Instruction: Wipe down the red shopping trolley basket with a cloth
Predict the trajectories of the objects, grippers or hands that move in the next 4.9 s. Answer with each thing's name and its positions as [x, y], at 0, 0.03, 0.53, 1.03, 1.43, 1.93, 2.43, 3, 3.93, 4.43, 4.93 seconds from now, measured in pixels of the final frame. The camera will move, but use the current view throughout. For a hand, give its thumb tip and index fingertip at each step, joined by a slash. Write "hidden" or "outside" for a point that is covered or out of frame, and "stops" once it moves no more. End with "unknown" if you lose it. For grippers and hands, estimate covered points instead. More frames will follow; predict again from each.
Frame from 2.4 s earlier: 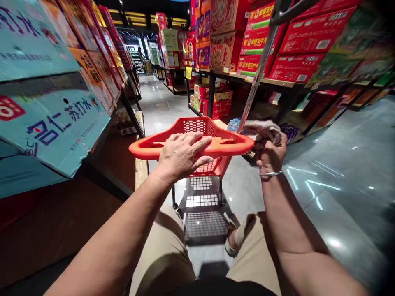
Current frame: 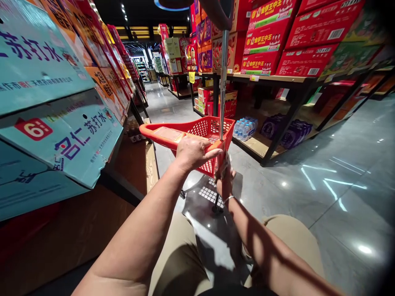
red shopping trolley: [202, 145] [202, 145] [197, 144] [198, 145] [198, 146] [201, 149] [204, 151] [201, 154] stops
off-white cloth: hidden hidden hidden [226, 170] [219, 140] [215, 139] [222, 137] [218, 143] [223, 143] [210, 150] [256, 144]
left hand: [222, 149]/[205, 151] [222, 149]/[205, 152] [223, 151]/[207, 152] [218, 152]/[204, 152] [212, 156]/[201, 155] [206, 150]/[202, 143] [197, 155]/[190, 149] [185, 156]/[178, 155] [195, 150]/[200, 148] [184, 156]/[190, 159] [183, 153]/[187, 155]

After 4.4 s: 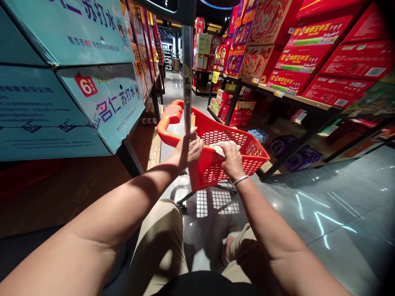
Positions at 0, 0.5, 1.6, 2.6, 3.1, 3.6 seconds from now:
off-white cloth: [222, 150] [267, 157] [259, 165] hidden hidden [216, 148]
right hand: [226, 159]/[218, 146] [263, 165]/[260, 155] [249, 172]/[259, 166] unknown

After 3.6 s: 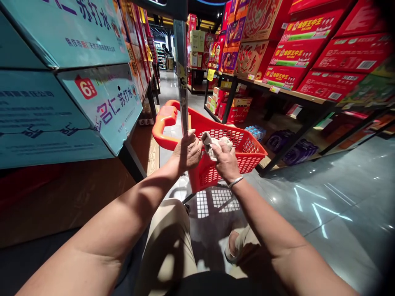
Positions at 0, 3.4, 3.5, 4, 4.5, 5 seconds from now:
off-white cloth: [217, 146] [258, 170] [252, 167] [255, 166] [226, 149] hidden
left hand: [204, 150]/[205, 154] [215, 150]/[210, 152] stops
right hand: [219, 159]/[209, 146] [253, 172]/[257, 164] [243, 169]/[248, 161] [250, 173]/[249, 168] [230, 162]/[223, 150] unknown

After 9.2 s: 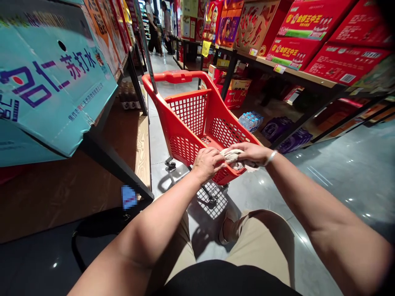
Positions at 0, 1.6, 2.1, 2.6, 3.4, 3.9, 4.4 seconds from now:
left hand: [227, 165]/[225, 161] [227, 173]/[220, 163] [228, 171]/[221, 162] [229, 168]/[222, 163] [212, 164]/[214, 161] [198, 158]/[203, 156] [211, 170]/[204, 170]

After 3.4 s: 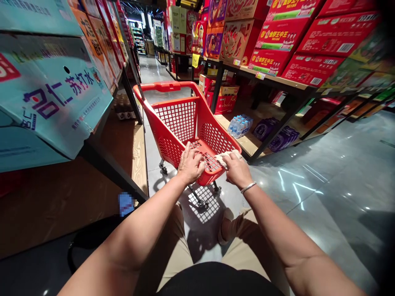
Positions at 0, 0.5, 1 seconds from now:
off-white cloth: [227, 157] [224, 155] [215, 158]
left hand: [202, 164]/[204, 161] [189, 159]/[194, 157] [201, 169]/[196, 170]
right hand: [228, 166]/[220, 160] [228, 161]/[220, 154] [222, 166]/[212, 161]

